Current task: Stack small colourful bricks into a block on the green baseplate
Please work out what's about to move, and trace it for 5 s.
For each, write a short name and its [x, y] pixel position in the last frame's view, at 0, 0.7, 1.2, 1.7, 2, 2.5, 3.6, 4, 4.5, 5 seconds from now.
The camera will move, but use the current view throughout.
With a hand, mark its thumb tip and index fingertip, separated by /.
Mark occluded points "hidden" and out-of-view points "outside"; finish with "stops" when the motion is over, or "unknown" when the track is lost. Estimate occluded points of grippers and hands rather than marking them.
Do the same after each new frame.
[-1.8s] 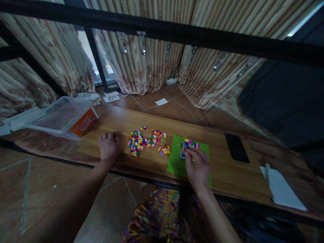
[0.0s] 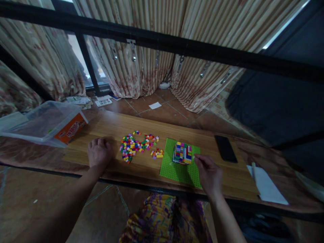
small white brick: [194, 157] [189, 145] [188, 145] [188, 145] [188, 145] [188, 145] hidden hidden hidden hidden
small white brick: [157, 138] [157, 138] [157, 138] [157, 138] [157, 138] [157, 138] [157, 138] [157, 138] [157, 139] [176, 145]
right hand: [196, 159]/[193, 158] [191, 145]/[186, 145] [190, 145]/[185, 146] [190, 146]/[186, 137] [191, 146]/[188, 137] [192, 144]/[190, 139] [191, 142]/[190, 138] [161, 137]/[158, 137] [158, 139]/[157, 141] [176, 145]/[175, 146]

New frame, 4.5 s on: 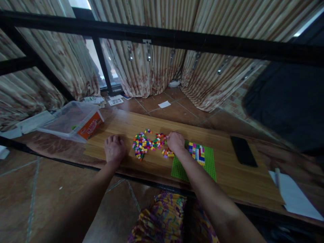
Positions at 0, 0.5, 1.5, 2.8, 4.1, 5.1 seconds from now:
small white brick: [168, 138] [188, 144] [201, 146] [194, 145] hidden hidden
right hand: [168, 138]/[167, 139] [188, 144]/[188, 145] [204, 147]/[201, 148] [196, 148]/[193, 145] [160, 139]/[155, 140] [164, 141]/[161, 140]

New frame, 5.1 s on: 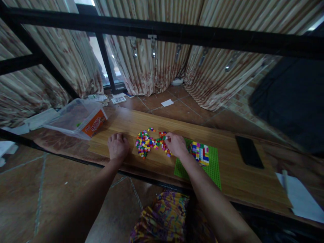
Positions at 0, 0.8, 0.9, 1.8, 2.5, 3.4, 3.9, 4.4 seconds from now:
small white brick: [166, 138] [181, 177] [185, 177] [185, 174] [184, 174] [184, 174] [188, 171] [193, 174]
small green brick: [166, 139] [180, 175] [184, 176] [207, 145] [206, 147] [203, 144] [216, 146] [207, 148]
left hand: [124, 139]/[123, 136] [181, 178]/[179, 174] [189, 181]/[186, 177] [189, 175]/[183, 172] [188, 174]/[183, 173] [187, 175]/[183, 173] [191, 172]/[187, 169] [196, 175]/[192, 172]
right hand: [167, 140]/[165, 139] [183, 182]/[177, 179] [186, 183]/[179, 179] [210, 147]/[203, 147] [208, 148]/[205, 149] [205, 144]/[202, 144] [221, 147]/[215, 146] [210, 147]/[207, 148]

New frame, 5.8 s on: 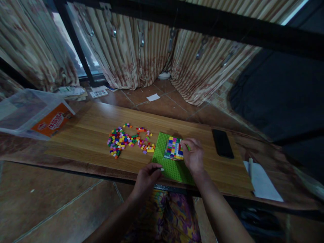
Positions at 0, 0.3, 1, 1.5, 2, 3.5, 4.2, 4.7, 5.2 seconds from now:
small white brick: [162, 169] [166, 167] [173, 169] [189, 151] [182, 142] [183, 154] [182, 140] stops
small green brick: [181, 142] [178, 155] [171, 169] [164, 167] [160, 167] [162, 170] [161, 169] [161, 168] [165, 166]
left hand: [165, 170]/[162, 168] [168, 168]/[164, 164] [176, 173]/[172, 170] [168, 170]/[163, 165] [163, 169]/[159, 166] [165, 172]/[161, 167] [163, 171]/[160, 168] [163, 170]/[160, 167] [168, 168]/[163, 164]
right hand: [182, 142]/[179, 145] [181, 156]/[177, 156] [174, 170]/[173, 169] [190, 152]/[188, 151] [184, 143]/[182, 144] [185, 156]/[181, 154] [183, 140]/[183, 139] [183, 140]/[181, 141] [188, 152]/[183, 152]

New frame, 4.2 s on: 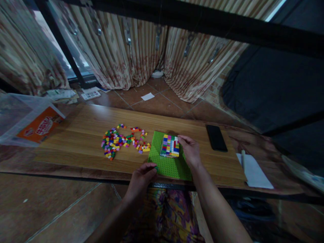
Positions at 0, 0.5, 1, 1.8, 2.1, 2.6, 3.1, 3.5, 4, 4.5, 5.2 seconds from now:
small green brick: [156, 167] [157, 166] [160, 164] [179, 160] [183, 139] [179, 139] [178, 140] hidden hidden hidden hidden
left hand: [159, 169]/[156, 166] [159, 169]/[156, 166] [163, 166]/[159, 163] [176, 164]/[173, 161] [161, 155]/[158, 152] [172, 129]/[174, 128] [180, 139]/[181, 136] [176, 129]/[176, 129] [85, 143]/[87, 150] [92, 139]/[91, 135] [92, 138]/[91, 135]
right hand: [178, 137]/[177, 137] [178, 138]/[176, 139] [182, 149]/[178, 149] [181, 163]/[179, 157] [184, 142]/[183, 139] [178, 141]/[178, 138] [178, 142]/[178, 139] [189, 140]/[187, 138] [179, 165]/[177, 163] [148, 154]/[143, 150] [144, 153]/[140, 151]

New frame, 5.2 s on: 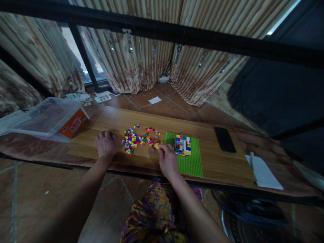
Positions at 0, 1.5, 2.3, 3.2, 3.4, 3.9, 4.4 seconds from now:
long yellow brick: [158, 147] [182, 140] [182, 137] stops
right hand: [160, 150]/[156, 147] [185, 139]/[182, 140] [182, 135]/[181, 135] [198, 137]/[192, 137] [191, 138]/[187, 136] [188, 138]/[187, 138] [162, 151]/[159, 151]

